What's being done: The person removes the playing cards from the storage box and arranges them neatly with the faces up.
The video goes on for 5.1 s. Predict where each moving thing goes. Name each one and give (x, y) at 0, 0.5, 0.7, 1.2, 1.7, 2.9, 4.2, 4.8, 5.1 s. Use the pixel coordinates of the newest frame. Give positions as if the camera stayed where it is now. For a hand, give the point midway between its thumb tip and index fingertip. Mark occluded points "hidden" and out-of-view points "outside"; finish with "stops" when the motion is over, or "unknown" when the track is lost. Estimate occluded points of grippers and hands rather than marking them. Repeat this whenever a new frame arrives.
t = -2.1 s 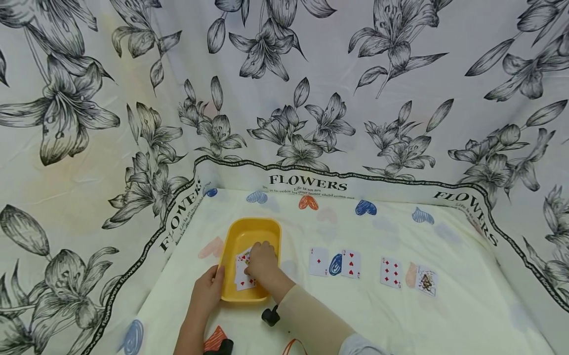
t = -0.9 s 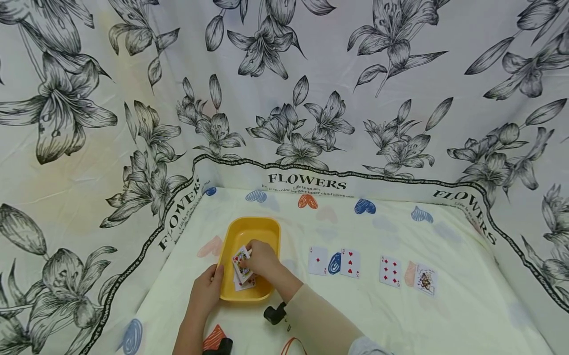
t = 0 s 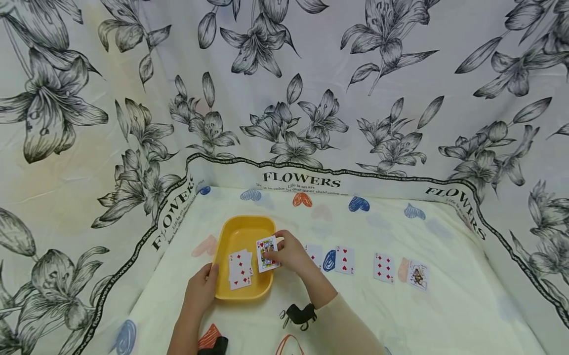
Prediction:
king of hearts playing card: (268, 253) (287, 262) (293, 269) (302, 282) (309, 291) (308, 293) (310, 288) stops
right hand: (261, 247) (281, 254) (286, 263) (297, 280) (304, 290) (308, 291) (238, 254) (235, 261) (235, 262)

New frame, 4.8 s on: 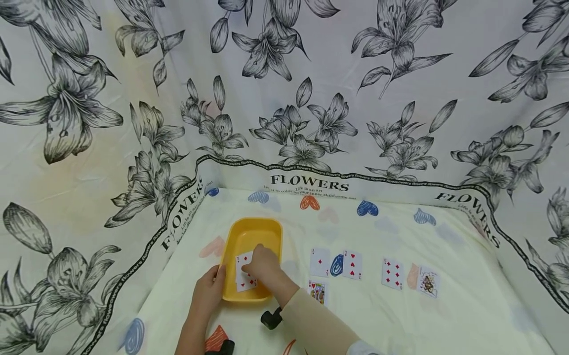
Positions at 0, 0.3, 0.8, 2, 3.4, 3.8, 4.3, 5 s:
three of diamonds playing card: (244, 270) (244, 269) (244, 268) (247, 258) (342, 265) (353, 274) (354, 290) (355, 299)
right hand: (242, 263) (242, 264) (245, 266) (243, 260) (336, 267) (347, 277) (350, 294) (355, 306)

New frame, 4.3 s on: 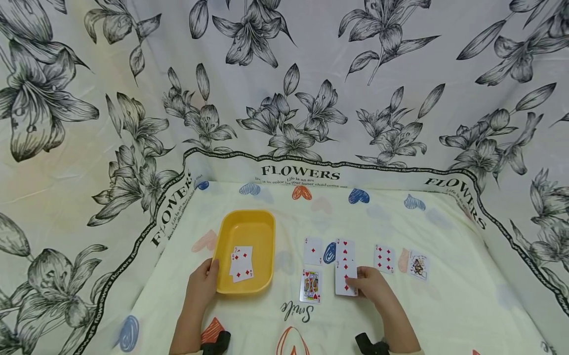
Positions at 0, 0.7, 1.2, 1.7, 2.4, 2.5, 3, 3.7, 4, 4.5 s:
three of diamonds playing card: (346, 278) (346, 288) (346, 289) (345, 289) stops
right hand: (343, 282) (348, 293) (348, 295) (347, 288) (308, 252) (302, 250) (260, 244) (234, 255) stops

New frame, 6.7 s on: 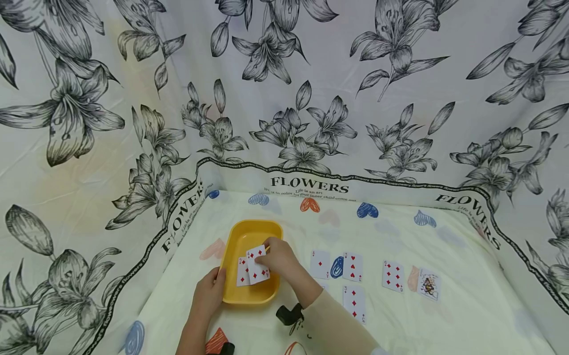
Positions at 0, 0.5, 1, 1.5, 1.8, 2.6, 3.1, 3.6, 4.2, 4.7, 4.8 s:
four of diamonds playing card: (258, 264) (288, 261) (312, 265) (350, 273) (366, 279) (389, 298) (392, 307) (391, 308) (386, 309) stops
right hand: (252, 257) (283, 252) (309, 257) (348, 267) (365, 272) (385, 293) (388, 304) (391, 309) (393, 297) (357, 271) (348, 267)

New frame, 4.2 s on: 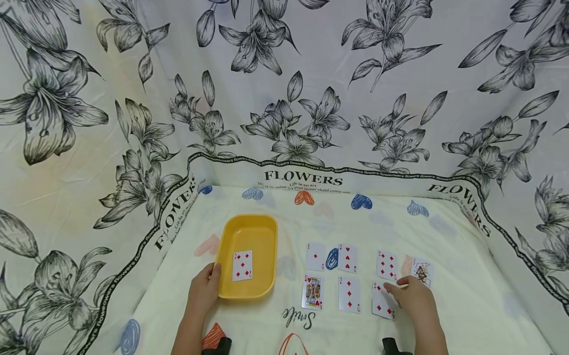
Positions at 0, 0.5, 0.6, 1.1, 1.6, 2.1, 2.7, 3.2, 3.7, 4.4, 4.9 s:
right hand: (387, 287) (351, 264) (342, 259) (300, 250) (268, 253) (244, 258) (237, 263) (233, 263) (232, 266) (233, 263) (233, 262)

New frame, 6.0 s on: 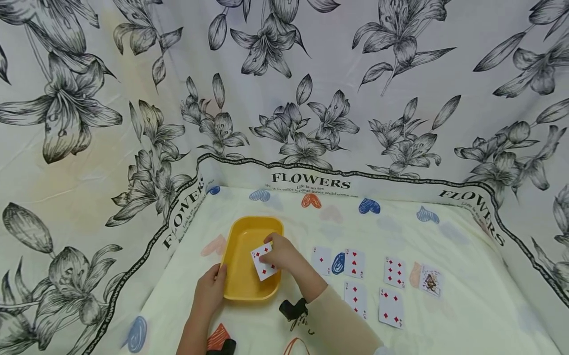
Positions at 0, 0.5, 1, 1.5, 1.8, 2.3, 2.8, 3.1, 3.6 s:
five of diamonds playing card: (264, 261) (302, 260) (319, 263) (342, 273) (365, 283) (409, 299) (434, 318) stops
right hand: (255, 253) (293, 250) (313, 253) (337, 263) (360, 272) (405, 288) (431, 309) (434, 312) (433, 314)

